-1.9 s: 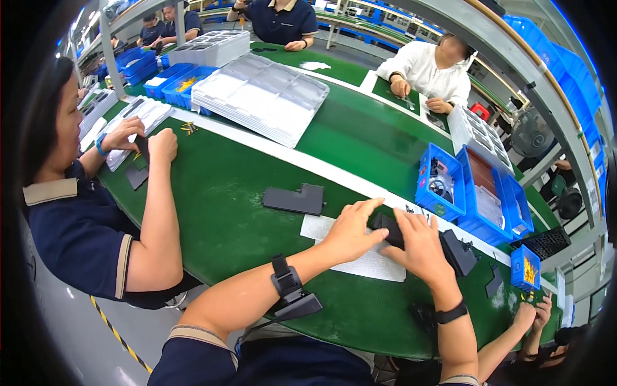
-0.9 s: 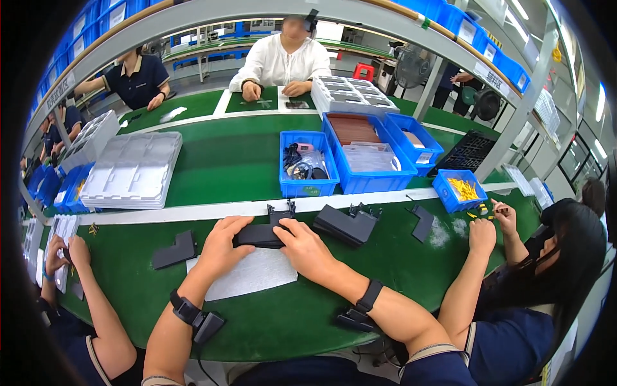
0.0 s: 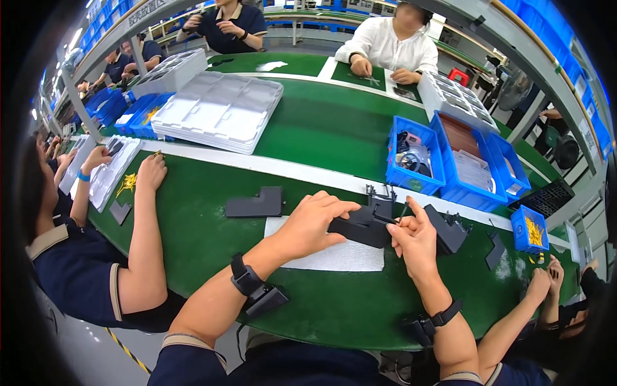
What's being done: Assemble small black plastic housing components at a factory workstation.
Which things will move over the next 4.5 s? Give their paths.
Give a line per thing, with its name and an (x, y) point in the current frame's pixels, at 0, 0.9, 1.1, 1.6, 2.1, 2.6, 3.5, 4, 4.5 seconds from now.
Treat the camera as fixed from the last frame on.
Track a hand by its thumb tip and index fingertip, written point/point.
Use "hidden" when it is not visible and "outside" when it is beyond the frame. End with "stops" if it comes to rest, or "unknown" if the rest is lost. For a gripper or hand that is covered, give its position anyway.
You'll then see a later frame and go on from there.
black L-shaped plastic housing: (362, 228) (363, 245) (361, 246) (367, 248) (367, 245) (360, 243) (358, 244) (362, 249) (369, 255)
left hand: (343, 240)/(356, 210) (364, 234)/(367, 230) (367, 229)/(367, 229) (370, 240)/(367, 238) (373, 241)/(371, 234) (372, 245)/(370, 239) (361, 243)/(357, 226) (365, 246)/(358, 241) (366, 251)/(368, 242)
right hand: (390, 226)/(405, 199) (393, 239)/(385, 232) (401, 237)/(385, 228) (392, 243)/(390, 240) (391, 239)/(390, 238) (384, 247)/(384, 245) (372, 243)/(375, 236) (374, 244)/(373, 241) (373, 243)/(374, 245)

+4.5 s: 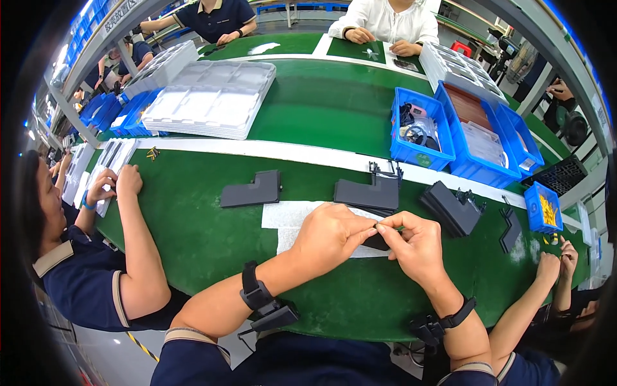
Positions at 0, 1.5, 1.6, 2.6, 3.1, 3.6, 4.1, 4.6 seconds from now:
black L-shaped plastic housing: (374, 240) (357, 225) (356, 226) (313, 222) (262, 188) (243, 205) stops
left hand: (372, 235)/(374, 224) (372, 217)/(372, 208) (373, 217)/(372, 211) (346, 205)/(347, 198) (277, 156)/(270, 161) (333, 199)/(330, 168) (345, 212)/(354, 180) (340, 213)/(350, 184)
right hand: (380, 226)/(381, 228) (370, 231)/(378, 216) (371, 230)/(378, 218) (362, 239)/(360, 228) (362, 238)/(363, 227) (394, 209)/(408, 186) (393, 208)/(402, 192) (391, 209)/(397, 192)

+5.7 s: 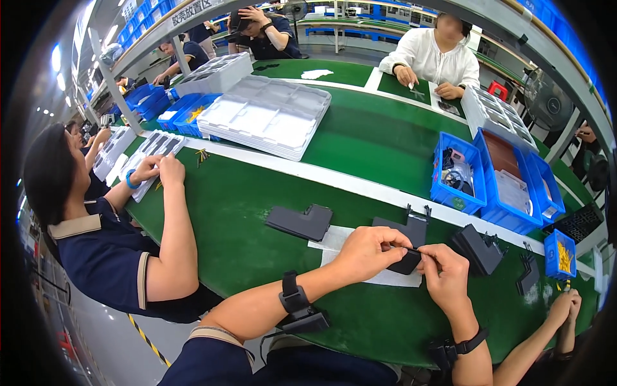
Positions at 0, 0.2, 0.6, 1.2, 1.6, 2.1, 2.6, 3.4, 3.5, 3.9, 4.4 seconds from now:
left hand: (403, 252)/(406, 245) (401, 247)/(402, 242) (405, 254)/(404, 247) (407, 257)/(404, 252) (404, 260)/(403, 250) (401, 254)/(397, 250) (401, 256)/(400, 244) (399, 265)/(400, 259) (398, 264)/(401, 257) (403, 274)/(410, 258) (396, 267)/(391, 260)
right hand: (424, 256)/(422, 253) (428, 257)/(422, 248) (425, 256)/(423, 256) (422, 258)/(424, 258) (412, 262)/(410, 257) (407, 260)/(408, 251) (409, 261)/(412, 254) (413, 265)/(412, 264) (413, 263)/(413, 263) (416, 259)/(416, 260) (412, 258)/(412, 258)

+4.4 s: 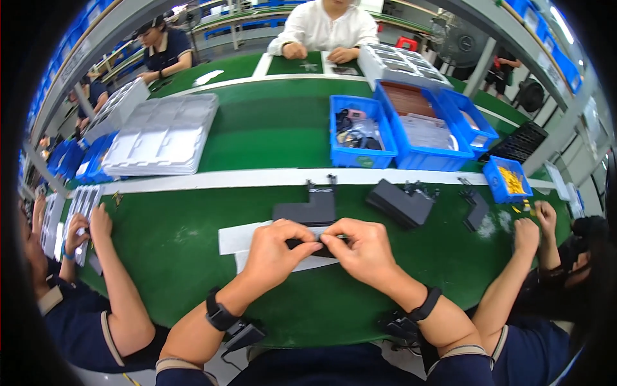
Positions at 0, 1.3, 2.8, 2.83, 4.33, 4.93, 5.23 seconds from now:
black L-shaped plastic housing: (313, 248) (301, 238) (220, 234) stops
black L-shaped plastic housing: (310, 210) (310, 210) (310, 208) (310, 209) (313, 239) (315, 241) (318, 242)
left hand: (315, 247)/(308, 242) (311, 232)/(310, 226) (294, 227)/(298, 202) (295, 225)/(298, 202) (307, 233)/(309, 223) (307, 231)/(307, 228) (309, 233)/(307, 230)
right hand: (326, 234)/(327, 233) (319, 237)/(322, 231) (332, 226)/(336, 211) (332, 226)/(335, 211) (330, 231)/(325, 224) (334, 231)/(327, 226) (330, 234)/(330, 228)

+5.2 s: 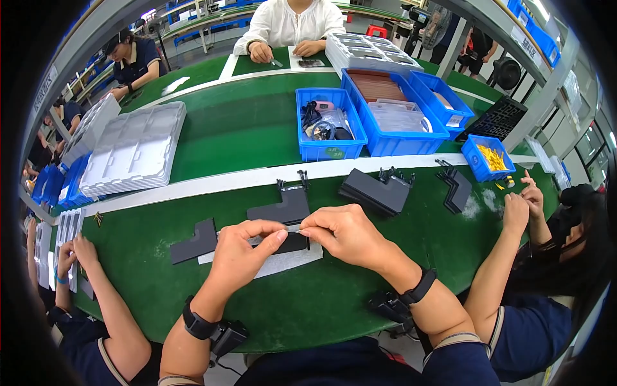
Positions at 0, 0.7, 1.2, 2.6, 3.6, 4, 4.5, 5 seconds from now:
black L-shaped plastic housing: (293, 241) (286, 243) (278, 241) (288, 252) (293, 248) (287, 246) (267, 238) (258, 248)
left hand: (283, 234)/(281, 231) (285, 237)/(283, 227) (287, 234)/(283, 229) (294, 244)/(290, 238) (298, 246)/(288, 240) (294, 246)/(287, 217) (286, 225)/(287, 219) (276, 227)/(272, 213)
right hand: (303, 232)/(303, 226) (301, 234)/(298, 227) (299, 235)/(296, 227) (305, 239)/(305, 239) (306, 234)/(307, 233) (293, 244)/(292, 225) (295, 235)/(301, 226) (295, 245)/(292, 239)

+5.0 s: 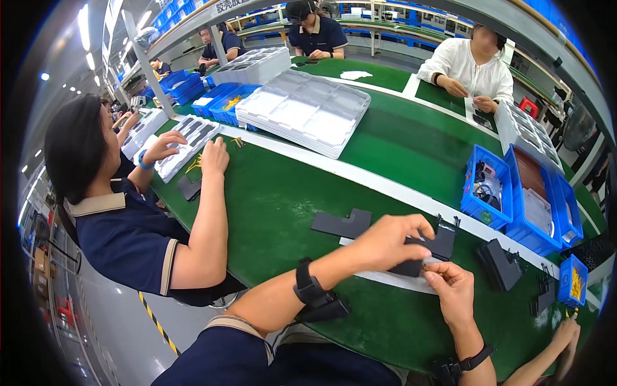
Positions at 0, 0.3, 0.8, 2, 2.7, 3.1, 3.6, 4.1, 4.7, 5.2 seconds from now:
black L-shaped plastic housing: (409, 260) (353, 228) (343, 225) stops
black L-shaped plastic housing: (439, 242) (439, 242) (434, 240) (435, 267) (433, 265) (434, 268) (432, 268) (422, 265) (423, 263) (432, 271)
left hand: (425, 251)/(427, 238) (377, 216)/(374, 205) (412, 251)/(421, 229) (437, 261)/(439, 254) (438, 253)/(436, 252) (438, 264)/(437, 256) (433, 264)/(429, 258) (429, 262)/(425, 255) stops
right hand: (426, 273)/(425, 267) (438, 265)/(436, 259) (448, 261)/(460, 242) (452, 263)/(451, 258) (460, 264)/(452, 252) (453, 268)/(453, 266) (448, 266)/(450, 264) (434, 268)/(435, 261) (433, 267)/(435, 256) (439, 265)/(441, 260)

